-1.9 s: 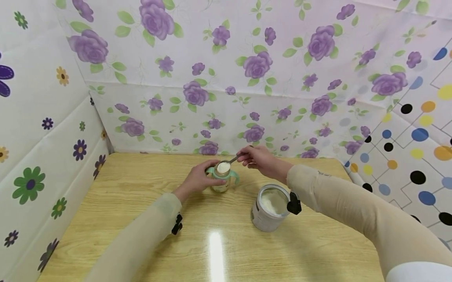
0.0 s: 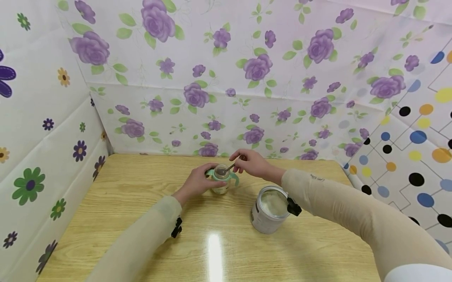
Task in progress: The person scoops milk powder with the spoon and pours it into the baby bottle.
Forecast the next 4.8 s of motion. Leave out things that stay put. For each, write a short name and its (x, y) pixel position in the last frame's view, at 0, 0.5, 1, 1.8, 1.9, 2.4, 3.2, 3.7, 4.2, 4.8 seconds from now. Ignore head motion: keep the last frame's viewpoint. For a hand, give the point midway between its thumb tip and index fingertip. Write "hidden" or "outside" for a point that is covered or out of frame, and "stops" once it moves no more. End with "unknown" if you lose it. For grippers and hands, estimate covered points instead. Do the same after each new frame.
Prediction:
brown measuring spoon: (230, 167) (231, 166) (230, 165) (258, 157) (266, 160) (293, 172) (288, 192) (287, 192) (286, 194) (280, 201)
left hand: (222, 174) (222, 174) (221, 174) (221, 174) (221, 174) (226, 168) (256, 192) (265, 198) (269, 201) (269, 201)
right hand: (230, 161) (231, 163) (229, 159) (260, 148) (267, 150) (296, 163) (289, 184) (288, 186) (285, 190) (281, 195)

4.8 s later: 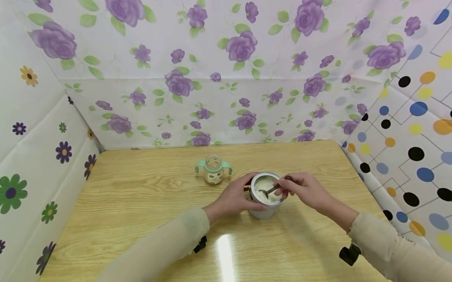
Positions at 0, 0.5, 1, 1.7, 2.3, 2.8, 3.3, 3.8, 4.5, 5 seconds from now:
brown measuring spoon: (273, 189) (279, 186) (280, 189) (280, 186) stops
left hand: (262, 189) (262, 190) (262, 189) (262, 189) (262, 189) (262, 189) (261, 189) (262, 190) (249, 181) (229, 164)
right hand: (273, 183) (283, 179) (287, 180) (287, 180) (287, 181) (287, 181) (287, 180) (288, 180) stops

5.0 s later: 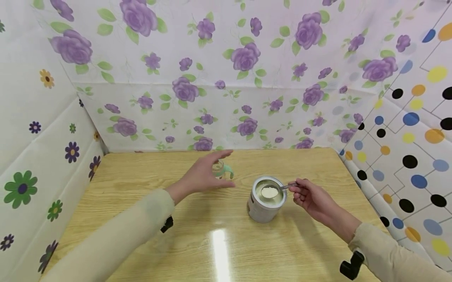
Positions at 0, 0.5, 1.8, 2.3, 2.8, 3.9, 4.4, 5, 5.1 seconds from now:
brown measuring spoon: (282, 188) (283, 189) (281, 189) (282, 184) (272, 166) (232, 153) (227, 155) stops
left hand: (231, 167) (216, 161) (217, 169) stops
right hand: (289, 180) (290, 182) (287, 182) (289, 177) (281, 158) (238, 145) (231, 148) (226, 148) (227, 147)

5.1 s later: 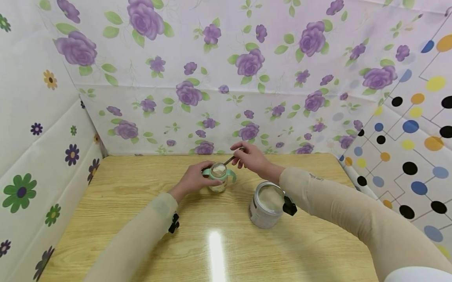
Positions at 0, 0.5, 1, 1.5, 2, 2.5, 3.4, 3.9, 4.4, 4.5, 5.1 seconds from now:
brown measuring spoon: (228, 161) (228, 162) (227, 165) (228, 166) (232, 154) (272, 162) (284, 188) (283, 188) (285, 186) (286, 188) (283, 190)
right hand: (230, 151) (228, 156) (229, 161) (229, 160) (235, 148) (278, 154) (290, 179) (288, 181) (287, 183) (287, 184) (283, 188)

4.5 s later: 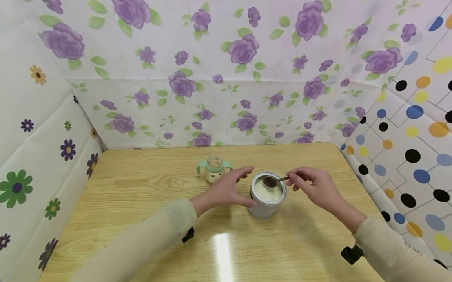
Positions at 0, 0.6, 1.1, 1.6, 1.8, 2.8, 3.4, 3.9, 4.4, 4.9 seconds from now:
brown measuring spoon: (282, 179) (279, 181) (270, 184) (273, 190) (274, 190) (279, 185) (283, 184) (284, 186) stops
left hand: (251, 183) (259, 188) stops
right hand: (283, 176) (279, 180) (272, 182) (276, 185) (278, 183) (289, 179) (291, 181) (291, 181) (287, 182) (287, 183)

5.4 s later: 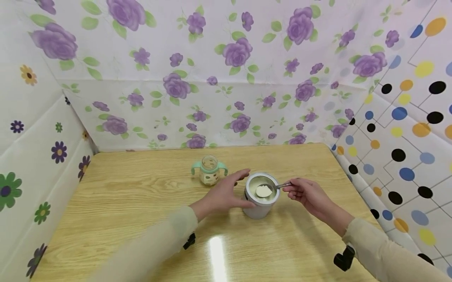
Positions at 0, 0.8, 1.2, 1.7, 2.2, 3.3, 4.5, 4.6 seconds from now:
brown measuring spoon: (277, 187) (276, 186) (275, 186) (275, 186) (274, 185) (229, 146) (219, 153) (219, 154)
left hand: (249, 186) (216, 160) (210, 161) (212, 165) stops
right hand: (284, 181) (283, 180) (282, 180) (283, 180) (281, 179) (238, 139) (222, 145) (221, 145)

